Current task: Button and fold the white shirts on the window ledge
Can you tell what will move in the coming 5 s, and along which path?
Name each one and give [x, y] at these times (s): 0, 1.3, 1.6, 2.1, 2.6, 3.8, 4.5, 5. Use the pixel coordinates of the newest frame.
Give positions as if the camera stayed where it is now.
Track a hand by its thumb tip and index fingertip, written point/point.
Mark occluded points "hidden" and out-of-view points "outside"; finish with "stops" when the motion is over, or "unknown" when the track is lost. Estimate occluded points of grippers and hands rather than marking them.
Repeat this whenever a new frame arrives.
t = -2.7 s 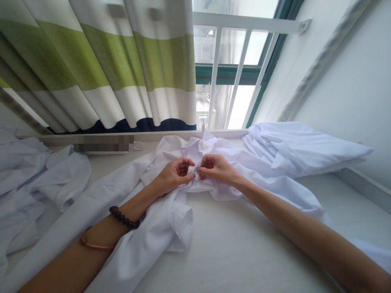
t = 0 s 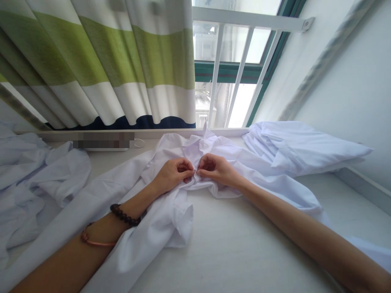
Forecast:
white button-up shirt: [186, 184] [189, 186] [189, 186] [192, 188] [191, 188] [191, 188] [188, 173] [189, 170]
left hand: [196, 173]/[193, 171] [195, 174]/[196, 175] [194, 175]/[194, 176] [193, 173]/[190, 176] [192, 173]/[190, 178] [195, 180]/[189, 180] [180, 133]/[178, 140] [187, 167]/[190, 158]
right hand: [197, 174]/[201, 169] [198, 174]/[201, 170] [197, 176]/[200, 173] [198, 175]/[198, 172] [195, 176]/[199, 168] [212, 182]/[212, 177] [213, 149]/[216, 153] [209, 144]/[207, 143]

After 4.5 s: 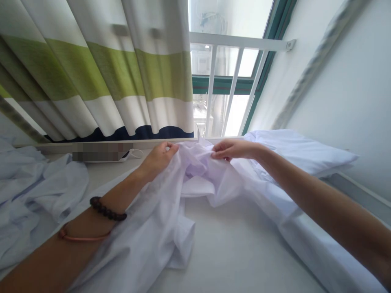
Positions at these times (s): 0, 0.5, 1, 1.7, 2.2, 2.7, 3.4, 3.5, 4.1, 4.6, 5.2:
white button-up shirt: [186, 183] [188, 180] [191, 175] [190, 166] [199, 183] [200, 204] [194, 204] [193, 205] [191, 202] [194, 202] [198, 209]
left hand: [179, 145]/[177, 150] [185, 178]/[189, 168] unknown
right hand: [210, 159]/[213, 163] [207, 154]/[204, 153] [217, 194]/[212, 181] [225, 139]/[222, 131] [220, 173]/[211, 172] [269, 193]/[270, 198] [230, 201]/[222, 188] [239, 203]/[229, 192] [193, 168]/[195, 163] [208, 167]/[211, 170] [204, 191]/[210, 190]

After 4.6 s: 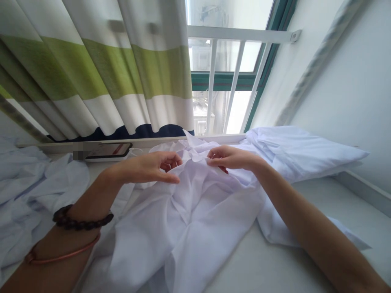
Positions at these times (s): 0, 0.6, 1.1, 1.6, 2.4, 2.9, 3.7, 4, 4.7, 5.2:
white button-up shirt: [192, 202] [197, 209] [198, 212] [196, 210] [200, 211] [199, 212] stops
left hand: [181, 182]/[181, 175] [193, 203]/[186, 203] [191, 210]/[188, 211] [183, 169]/[179, 176] [200, 190]/[197, 190] [200, 194]/[194, 187] [200, 193]/[196, 189] [199, 193]/[194, 191] [199, 191]/[198, 191] [197, 191]/[198, 191]
right hand: [207, 166]/[211, 168] [203, 190]/[210, 190] [197, 193]/[206, 191] [202, 184]/[208, 184] [201, 186]/[207, 189] [199, 190]/[204, 194] [199, 188]/[205, 191] [200, 189]/[207, 195] [203, 186]/[203, 189] [203, 192]/[202, 191]

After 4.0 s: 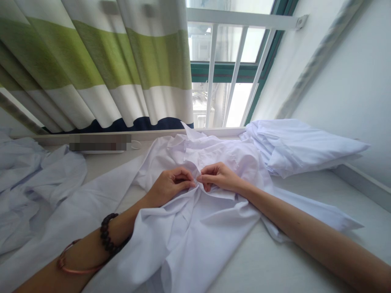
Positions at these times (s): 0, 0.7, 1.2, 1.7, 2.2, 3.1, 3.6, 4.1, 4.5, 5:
left hand: [196, 184]/[192, 182] [196, 182]/[195, 183] [194, 182]/[196, 182] [195, 183]/[196, 183] [195, 183]/[196, 183] [194, 183]/[195, 185] [196, 185]/[196, 187] [195, 188]/[196, 189] [197, 188]/[202, 179] [196, 187]/[200, 186]
right hand: [197, 179]/[204, 186] [201, 177]/[200, 180] [200, 183]/[199, 183] [200, 184]/[199, 185] [200, 183]/[199, 185] [201, 188]/[201, 189] [201, 189]/[202, 191] [199, 191]/[202, 191] [199, 188]/[202, 191] [199, 187]/[202, 190]

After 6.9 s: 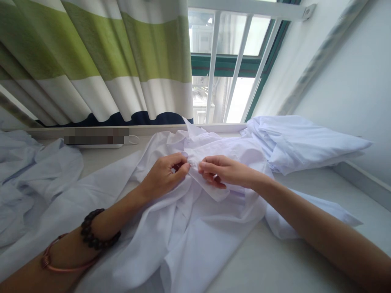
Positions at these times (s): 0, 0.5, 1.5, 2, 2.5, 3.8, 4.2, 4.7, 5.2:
left hand: [189, 163]/[185, 173] [169, 145]/[170, 154] [193, 190]/[188, 189] [192, 168]/[189, 165] unknown
right hand: [197, 169]/[207, 176] [214, 163]/[212, 159] [203, 172]/[207, 179] [206, 171]/[202, 176] [200, 178]/[202, 174] [199, 196]/[213, 189] [196, 197]/[207, 189] [202, 178]/[201, 186] [201, 187]/[200, 191]

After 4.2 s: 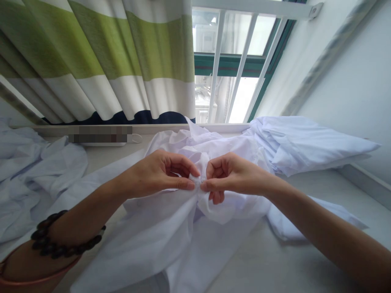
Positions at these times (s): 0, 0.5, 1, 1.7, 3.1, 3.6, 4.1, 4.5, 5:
left hand: [196, 188]/[199, 179] [197, 182]/[195, 179] [197, 184]/[198, 183] [197, 184]/[198, 184] [194, 173]/[190, 182] [196, 178]/[189, 192] [195, 172]/[195, 182] [200, 186]/[200, 197] [194, 176]/[188, 181]
right hand: [199, 197]/[210, 188] [205, 177]/[203, 185] [204, 186]/[203, 190] [201, 187]/[204, 190] [203, 173]/[208, 183] [199, 179]/[205, 188] [200, 175]/[206, 185] [203, 178]/[209, 190] [194, 172]/[204, 183]

